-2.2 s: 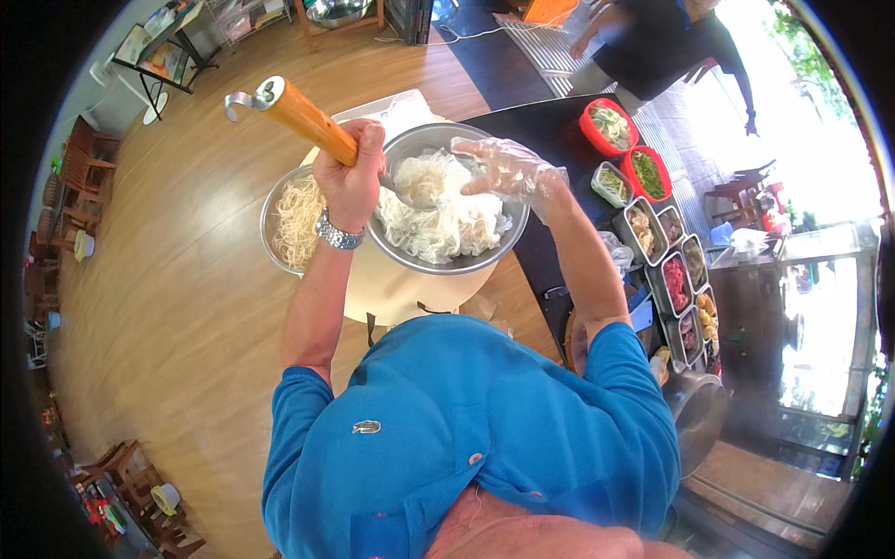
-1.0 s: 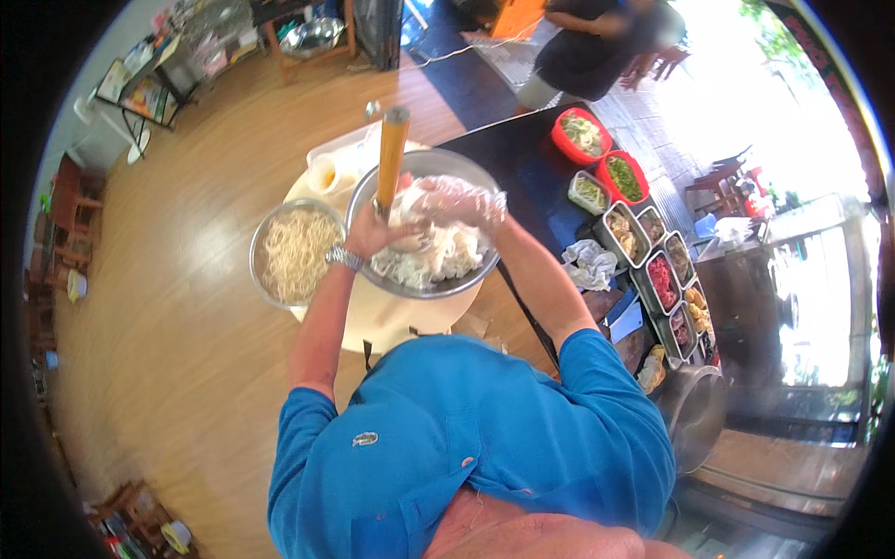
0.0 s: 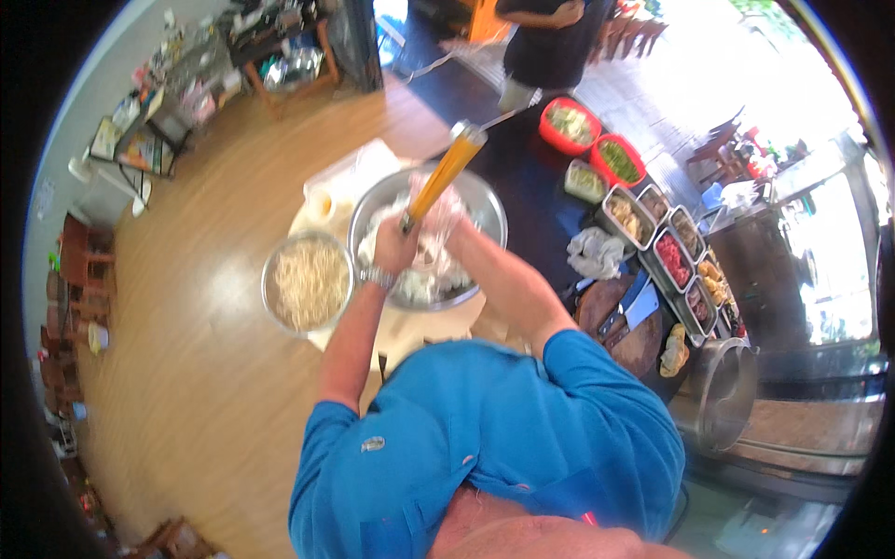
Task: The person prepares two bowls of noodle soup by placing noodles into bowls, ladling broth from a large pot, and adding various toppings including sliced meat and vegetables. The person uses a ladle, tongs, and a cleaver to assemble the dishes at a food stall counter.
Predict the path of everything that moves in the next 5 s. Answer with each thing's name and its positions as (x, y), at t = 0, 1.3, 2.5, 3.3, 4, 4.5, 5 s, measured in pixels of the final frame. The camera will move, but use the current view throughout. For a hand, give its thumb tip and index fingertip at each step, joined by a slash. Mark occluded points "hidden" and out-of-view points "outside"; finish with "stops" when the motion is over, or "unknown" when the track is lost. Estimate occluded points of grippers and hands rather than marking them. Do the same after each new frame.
noodle strainer with wooden handle: (415, 214) (333, 250) (617, 276) (744, 437) outside outside outside
portion of white rice noodles: hidden (384, 264) (633, 327) hidden hidden outside outside
left hand: (420, 219)/(416, 223) (346, 230)/(364, 236) (640, 259)/(643, 251) (730, 435)/(730, 436) outside outside outside
right hand: (415, 177)/(420, 187) (389, 274)/(383, 256) (638, 307)/(638, 299) (766, 433)/(765, 427) outside outside outside

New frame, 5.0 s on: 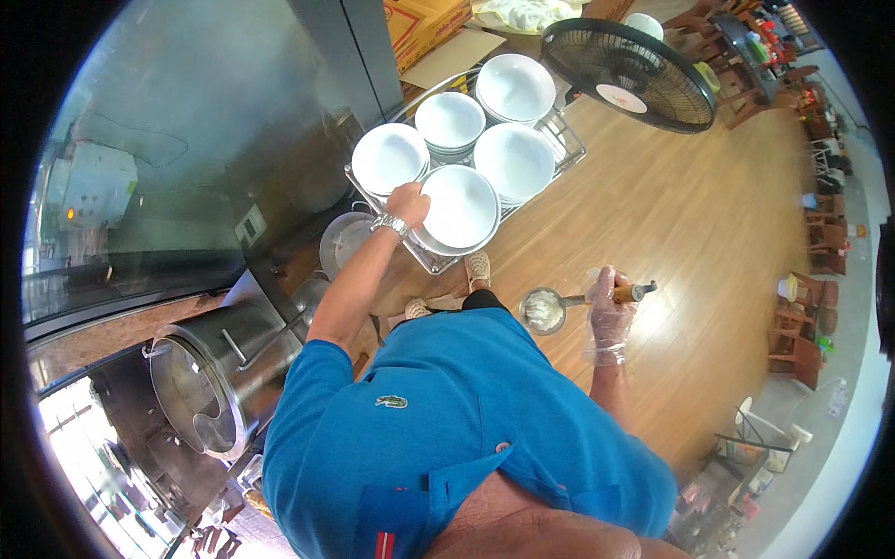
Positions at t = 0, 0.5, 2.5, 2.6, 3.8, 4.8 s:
noodle strainer with wooden handle: (585, 299) (648, 234) (654, 228) (653, 229) (445, 338) (208, 504)
white ceramic bowl: (459, 205) (443, 115) (463, 132) (463, 132) (463, 132) hidden
white ceramic bowl: hidden (464, 201) (465, 214) (463, 216) (263, 408) (305, 527)
portion of white rice noodles: (543, 310) (617, 241) (617, 243) (614, 246) hidden (236, 524)
left hand: (423, 200)/(420, 205) (425, 111)/(421, 119) (426, 222)/(419, 228) (424, 225)/(418, 230) (298, 411)/(264, 411) (325, 542)/(319, 536)
right hand: (602, 271)/(596, 282) (660, 211)/(657, 224) (669, 195)/(664, 213) (670, 196)/(666, 215) (410, 277)/(428, 280) (169, 497)/(179, 492)

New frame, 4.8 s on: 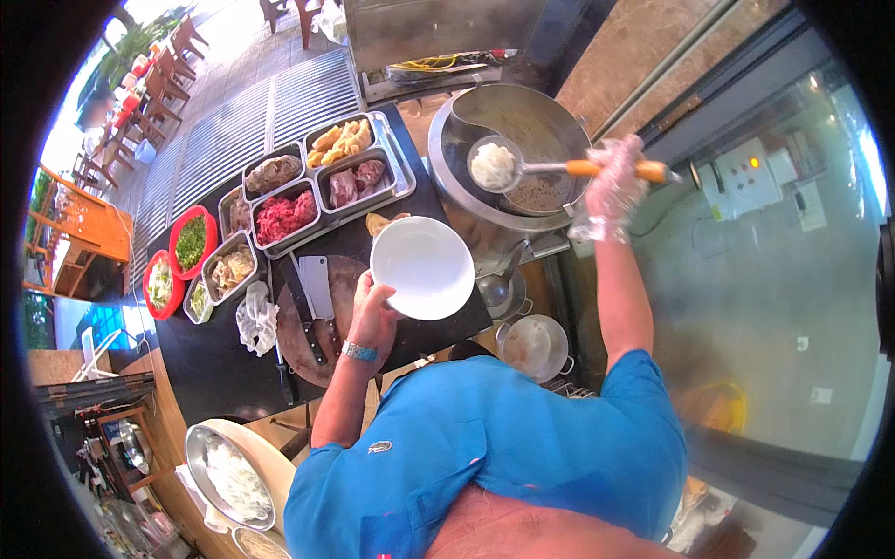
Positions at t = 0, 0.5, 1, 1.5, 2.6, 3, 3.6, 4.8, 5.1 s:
noodle strainer with wooden handle: (562, 168) (520, 133) (517, 131) (513, 137) (508, 150) (513, 149) (509, 155) (529, 138) (535, 115)
white ceramic bowl: (422, 267) (437, 214) (445, 203) (440, 220) (452, 251) (458, 254) (456, 257) (425, 204) (446, 185)
portion of white rice noodles: (492, 165) (492, 150) (491, 148) (486, 154) (475, 175) (478, 170) (474, 181) (478, 163) (460, 139)
left hand: (391, 288)/(387, 267) (410, 239)/(399, 223) (421, 228)/(412, 215) (422, 246)/(410, 233) (432, 272)/(420, 258) (437, 277)/(425, 262) (437, 280)/(425, 266) (410, 225)/(397, 217) (427, 205)/(420, 196)
right hand: (633, 141)/(612, 149) (529, 94)/(524, 103) (521, 95)/(520, 96) (519, 94)/(518, 101) (519, 98)/(519, 106) (522, 103)/(521, 107) (529, 105)/(526, 110) (561, 87)/(557, 91) (592, 61)/(580, 67)

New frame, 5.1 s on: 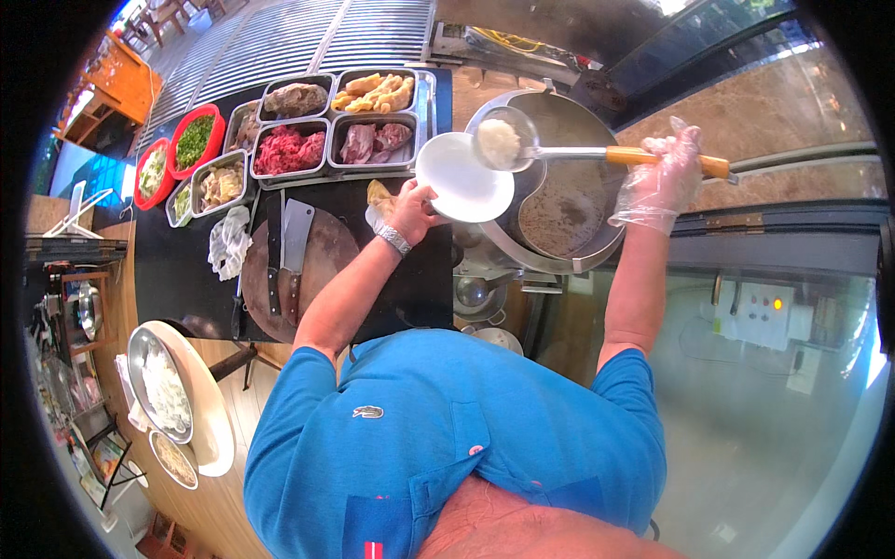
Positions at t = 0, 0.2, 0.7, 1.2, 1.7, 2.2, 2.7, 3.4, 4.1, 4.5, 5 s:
noodle strainer with wooden handle: (594, 152) (586, 174) (611, 157) (586, 156) (616, 145) (584, 151) (579, 146) (564, 165) (348, 285) (520, 184) (442, 266)
white ceramic bowl: (464, 177) (482, 183) (484, 180) (479, 148) (512, 129) (408, 199) (412, 238) (399, 232) (337, 119) (293, 215) (183, 287)
portion of white rice noodles: (498, 141) (488, 188) (521, 169) (523, 160) (561, 152) (524, 153) (517, 140) (501, 170) (338, 127) (305, 215) (191, 287)
left hand: (435, 191)/(433, 176) (449, 194)/(456, 180) (451, 192)/(462, 180) (486, 164)/(463, 131) (501, 183)/(492, 138) (392, 220)/(360, 202) (383, 256)/(365, 229) (359, 250)/(348, 224) (250, 187)/(294, 146) (247, 290)/(254, 258) (181, 322)/(180, 305)
right hand: (688, 128)/(670, 127) (681, 120)/(668, 127) (693, 109)/(686, 113) (639, 108)/(632, 109) (656, 94)/(646, 94) (637, 103)/(629, 109) (652, 114)/(645, 119) (637, 109)/(628, 113) (393, 513)/(403, 501) (782, 340)/(730, 330) (597, 306)/(560, 335)

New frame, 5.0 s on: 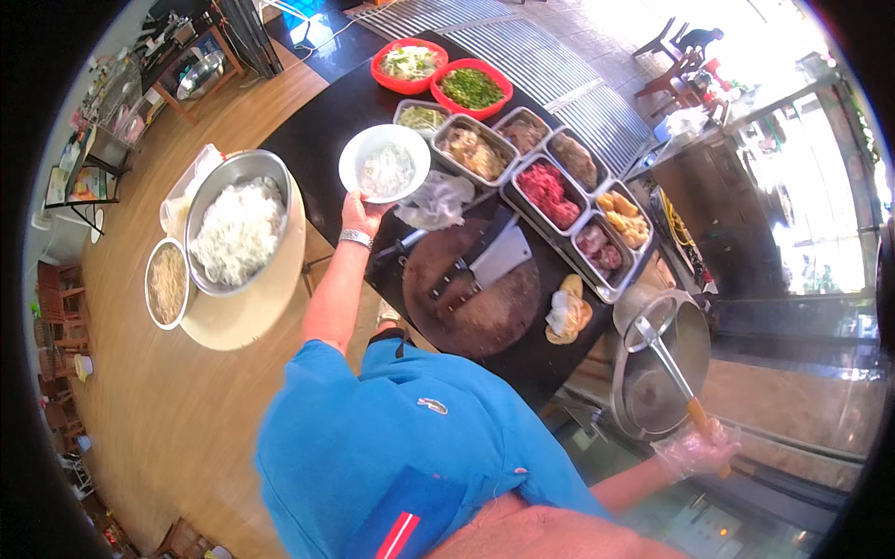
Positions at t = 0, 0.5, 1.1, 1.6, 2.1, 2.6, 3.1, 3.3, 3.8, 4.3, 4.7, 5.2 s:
noodle strainer with wooden handle: (680, 382) (629, 315) (604, 353) (429, 269) (179, 295) (110, 307) (112, 303) (110, 302) (91, 312) (81, 308) (97, 269) (112, 250)
white ceramic bowl: (385, 164) (350, 113) (353, 110) (348, 124) stops
portion of white rice noodles: (386, 170) (352, 118) (354, 115) (350, 130) stops
portion of white rice noodles: hidden hidden hidden hidden hidden hidden (215, 224) (185, 211) (105, 198) (113, 200) (108, 201) (135, 252)
left hand: (367, 191)/(372, 174) (337, 132)/(340, 123) (338, 126)/(341, 119) (353, 189)/(351, 168) (181, 295)/(168, 289) (111, 292)/(109, 299) (112, 287)/(110, 293) (111, 286)/(107, 292) (88, 294)/(86, 303) (78, 289)/(77, 299) (96, 253)/(93, 263) (111, 234)/(107, 243)
right hand: (742, 441)/(720, 447) (738, 398)/(707, 409) (708, 461)/(674, 459) (525, 271)/(516, 287) (206, 292)/(186, 241) (203, 261)/(190, 226) (217, 228)/(217, 214) (187, 206)/(183, 199) (102, 185)/(93, 175) (106, 185)/(102, 175) (102, 186)/(94, 179) (132, 238)/(129, 230)

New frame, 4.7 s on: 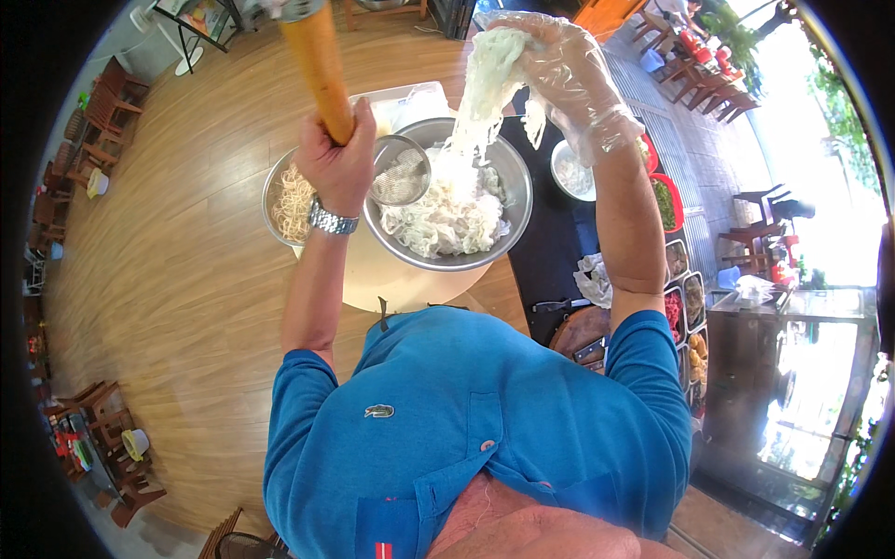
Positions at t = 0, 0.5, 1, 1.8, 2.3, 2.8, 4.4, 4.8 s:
noodle strainer with wooden handle: (343, 129) (375, 123) (333, 128) (409, 142) (461, 143) (448, 161) (371, 155) (353, 147)
portion of white rice noodles: (489, 81) (423, 162) (412, 172) (438, 163) (438, 171) (438, 178) (410, 180) (397, 179)
left hand: (361, 106)/(343, 114) (392, 102)/(376, 107) (355, 102)/(336, 110) (436, 171)/(428, 141) (468, 160)/(461, 153) (447, 171)/(446, 163) (396, 156)/(398, 153) (388, 143)/(383, 142)
right hand: (502, 56)/(490, 28) (433, 141)/(416, 122) (443, 200)/(430, 137) (455, 148)/(444, 136) (480, 113)/(476, 112) (481, 106)/(479, 113) (411, 175)/(415, 160) (406, 150)/(410, 152)

